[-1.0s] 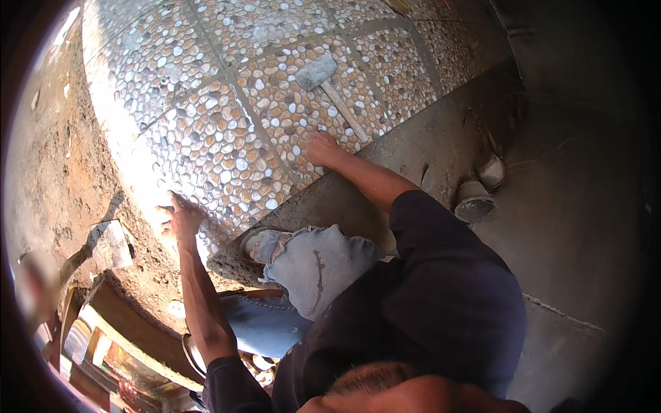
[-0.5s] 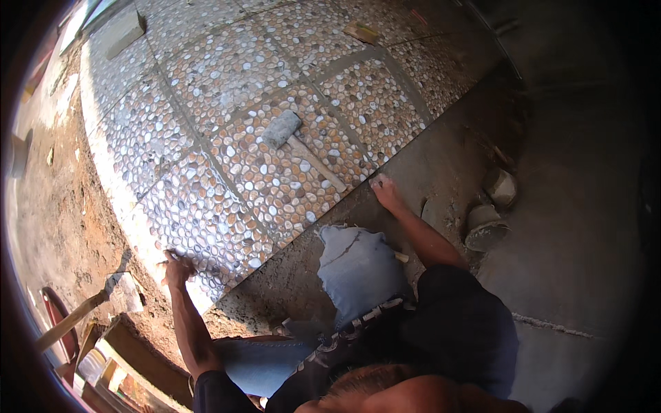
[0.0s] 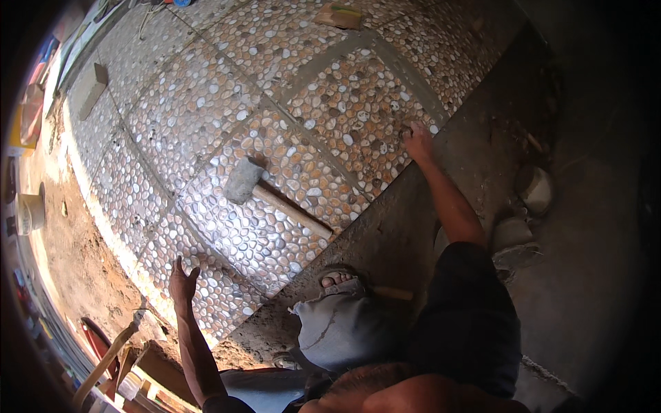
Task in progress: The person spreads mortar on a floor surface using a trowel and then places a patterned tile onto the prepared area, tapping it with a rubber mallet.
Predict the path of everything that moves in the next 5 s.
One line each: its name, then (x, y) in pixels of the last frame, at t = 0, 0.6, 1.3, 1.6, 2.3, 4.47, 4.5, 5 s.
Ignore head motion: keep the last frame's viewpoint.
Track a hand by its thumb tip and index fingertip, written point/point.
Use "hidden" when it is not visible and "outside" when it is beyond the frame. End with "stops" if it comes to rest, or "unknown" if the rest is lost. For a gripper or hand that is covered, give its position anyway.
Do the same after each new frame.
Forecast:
left hand: (198, 271)/(179, 257) outside unknown
right hand: (407, 131)/(411, 122) (460, 346)/(459, 337) unknown

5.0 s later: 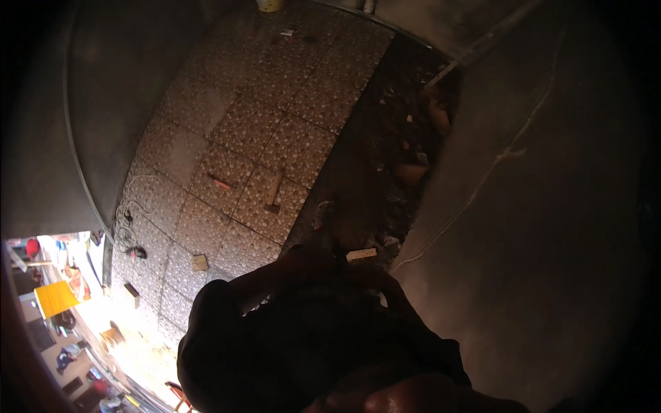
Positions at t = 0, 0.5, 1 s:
right hand: (339, 276)/(337, 275) (393, 170)/(388, 173) (418, 87)/(415, 89)

